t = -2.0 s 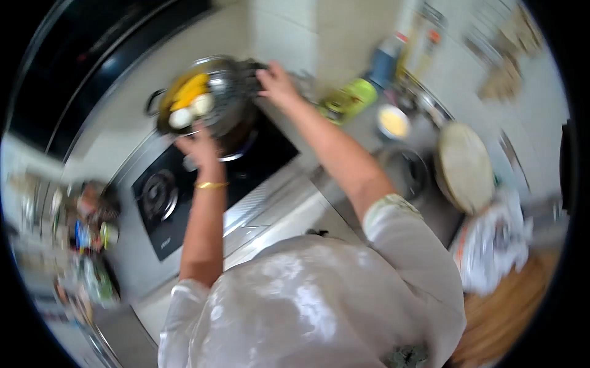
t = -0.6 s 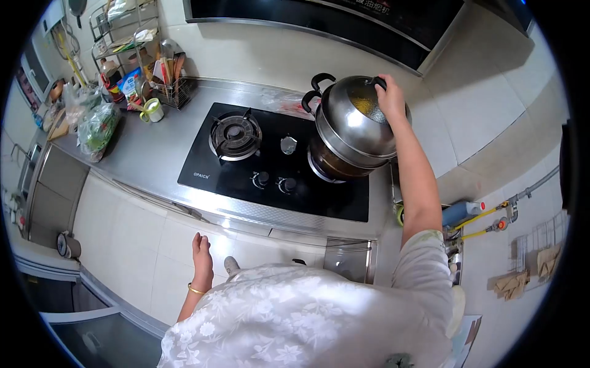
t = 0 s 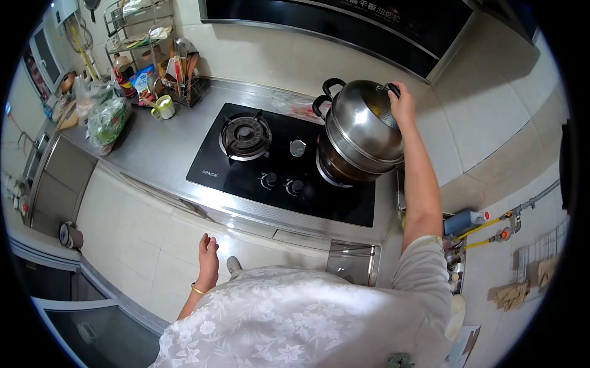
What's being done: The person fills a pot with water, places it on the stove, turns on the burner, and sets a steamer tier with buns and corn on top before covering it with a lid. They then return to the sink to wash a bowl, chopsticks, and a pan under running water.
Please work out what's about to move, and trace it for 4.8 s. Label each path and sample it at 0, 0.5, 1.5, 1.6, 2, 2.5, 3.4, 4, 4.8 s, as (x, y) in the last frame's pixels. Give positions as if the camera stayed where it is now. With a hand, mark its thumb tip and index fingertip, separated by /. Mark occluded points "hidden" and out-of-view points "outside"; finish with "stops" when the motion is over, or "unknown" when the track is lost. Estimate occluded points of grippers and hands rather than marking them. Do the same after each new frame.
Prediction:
domed steel steamer lid: (371, 117) (370, 118) (334, 102) (334, 102) hidden hidden hidden hidden hidden
left hand: (211, 239)/(206, 234) (199, 243)/(194, 239) (128, 254)/(135, 257) (117, 251)/(125, 254) (81, 226)/(89, 231) (59, 204)/(64, 209) (39, 171)/(42, 174) (30, 163)/(32, 165) (25, 162)/(27, 163)
right hand: (391, 91)/(394, 83) (390, 91)/(393, 83) (158, 222)/(161, 220) (154, 221)/(157, 221) (121, 196)/(125, 200) (74, 171)/(78, 172) (47, 149)/(49, 150) (36, 142)/(37, 142) (42, 136)/(44, 137)

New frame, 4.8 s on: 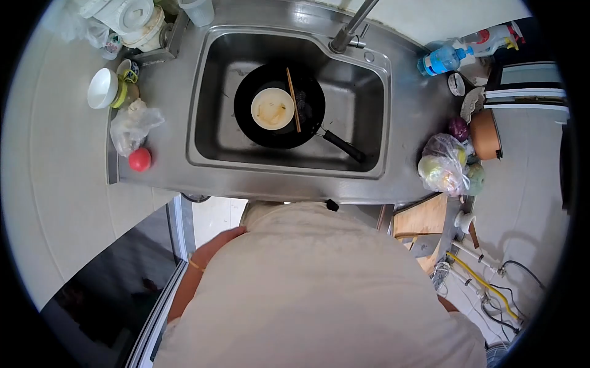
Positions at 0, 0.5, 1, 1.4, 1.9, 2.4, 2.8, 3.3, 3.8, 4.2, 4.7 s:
white bowl with flower pattern: (273, 109) (273, 109) (275, 108) (273, 113) (274, 114) (277, 90) (278, 91) (280, 92) (276, 90) (280, 87) (284, 79)
steel wool scourer: (303, 103) (303, 103) (303, 103) (303, 103) (309, 97) (265, 106) (265, 101) (268, 104) (284, 90) (288, 86) (277, 94)
left hand: (247, 240)/(250, 237) (251, 138)/(252, 142) (277, 96)/(276, 99) (271, 99)/(266, 97) (265, 119)/(261, 113) (259, 77)/(255, 81) (264, 78)/(256, 77) (265, 77)/(261, 77) (263, 76)/(261, 75) (271, 71)/(266, 70) (279, 71)/(273, 70)
right hand: (365, 250)/(363, 249) (364, 95)/(364, 102) (362, 24)/(361, 33) (363, 52)/(366, 52) (307, 100)/(308, 99) (263, 104)/(258, 92) (262, 104)/(257, 89) (275, 113)/(267, 103) (291, 99)/(286, 93) (291, 95)/(286, 85) (283, 103)/(278, 95)

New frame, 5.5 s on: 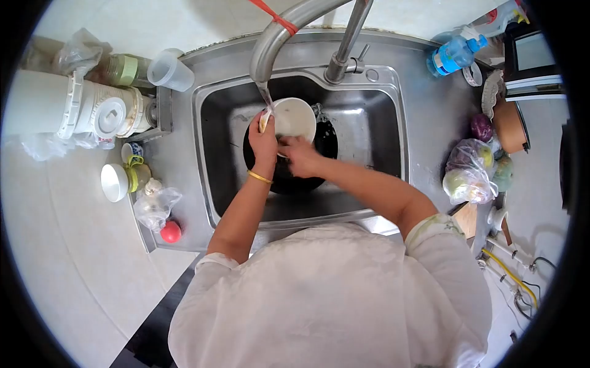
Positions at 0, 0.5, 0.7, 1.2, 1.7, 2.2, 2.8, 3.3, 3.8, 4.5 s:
white bowl with flower pattern: (289, 123) (286, 128) (284, 123) (273, 113) (281, 123) (279, 114) (273, 110) stops
steel wool scourer: (282, 147) (293, 137) (310, 107) (306, 130) (301, 119) (288, 142) (289, 135) (289, 122) (292, 119) (295, 122)
left hand: (270, 117)/(265, 112) (272, 119)/(265, 112) (265, 117)/(259, 112) (262, 131)/(243, 112) (270, 144)/(253, 118) (265, 132)/(250, 110) (262, 131)/(244, 110) stops
right hand: (291, 163)/(280, 150) (305, 154)/(295, 145) (316, 130)/(310, 113) (312, 128)/(306, 130) (301, 117)/(309, 114) (287, 135)/(283, 138) (292, 123)/(291, 128) (295, 114)/(291, 116) (298, 113)/(299, 115) (297, 117)/(301, 117)

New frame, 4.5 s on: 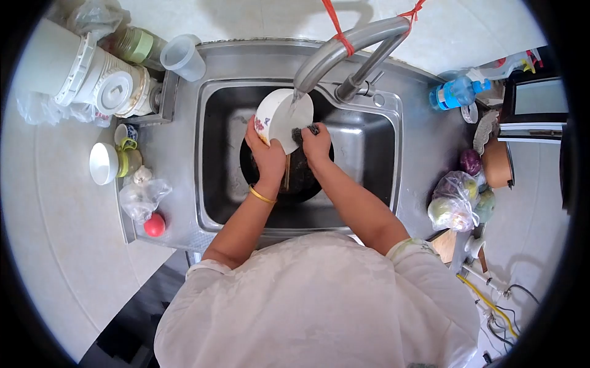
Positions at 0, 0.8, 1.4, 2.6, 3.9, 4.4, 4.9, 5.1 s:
white bowl with flower pattern: (284, 120) (281, 124) (282, 124) (293, 147) (286, 139) (284, 143) (301, 151) (290, 141)
steel wool scourer: (301, 133) (301, 141) (295, 142) (267, 121) (300, 125) (304, 121) (289, 164) (299, 128)
left hand: (272, 140)/(254, 116) (270, 146)/(253, 121) (273, 148)/(255, 121) (275, 151)/(264, 129) (271, 139)/(259, 114) (276, 162)/(262, 136) (288, 155)/(279, 144) (279, 141)/(273, 133)
right hand: (304, 129)/(307, 129) (301, 135)/(309, 131) (295, 134)/(296, 132) (286, 143)/(264, 122) (306, 124)/(312, 118) (306, 130)/(312, 113) (293, 161)/(284, 155) (297, 142)/(292, 134)

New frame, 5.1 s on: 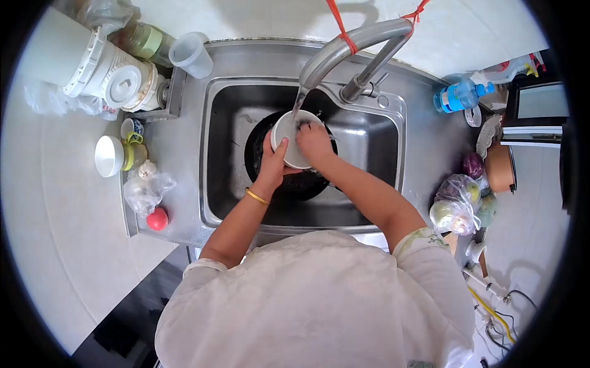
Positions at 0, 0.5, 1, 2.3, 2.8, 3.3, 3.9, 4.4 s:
white bowl with flower pattern: (295, 139) (304, 139) (303, 124) (285, 135) (283, 137) (286, 130) (276, 123) (295, 126)
steel wool scourer: (303, 127) (294, 131) (295, 149) (324, 154) hidden hidden hidden (346, 154)
left hand: (283, 139)/(278, 131) (291, 136)/(280, 127) (292, 120)/(280, 111) (257, 136)/(271, 126) (285, 143)/(287, 128) (285, 156)/(291, 136) (260, 123)/(273, 115) (255, 129)/(276, 117)
right hand: (302, 141)/(297, 133) (296, 128)/(292, 123) (295, 154)/(285, 139) (313, 121)/(305, 130) (291, 120)/(287, 106) (290, 101)/(288, 97) (307, 125)/(302, 111) (333, 158)/(331, 151)

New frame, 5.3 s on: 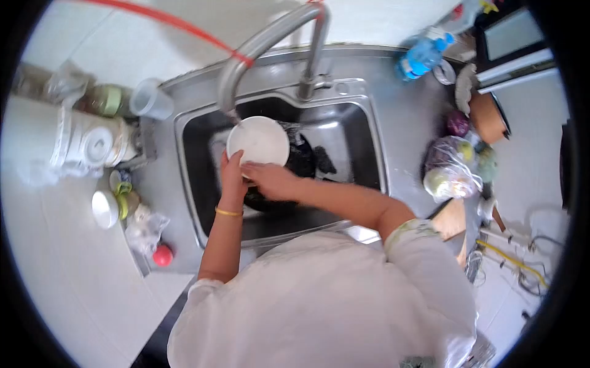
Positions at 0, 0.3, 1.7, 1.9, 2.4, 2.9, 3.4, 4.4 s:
white bowl with flower pattern: (258, 145) (255, 137) (414, 118) stops
pair of wooden chopsticks: hidden hidden (251, 156) (260, 146) (248, 143) (251, 156) (254, 153) (228, 133)
left hand: (239, 149)/(237, 142) (247, 143)/(235, 136) (254, 169)/(257, 171) (259, 169)/(264, 171) (246, 165)/(254, 173) (248, 172)/(257, 182) (256, 172)/(264, 186) (197, 112)/(207, 113)
right hand: (262, 183)/(251, 173) (261, 171)/(256, 165) (346, 126)/(335, 129) (261, 154)/(263, 152) (246, 147)/(242, 153) (245, 136)/(238, 144) (244, 106)/(234, 121) (272, 157)/(274, 165)

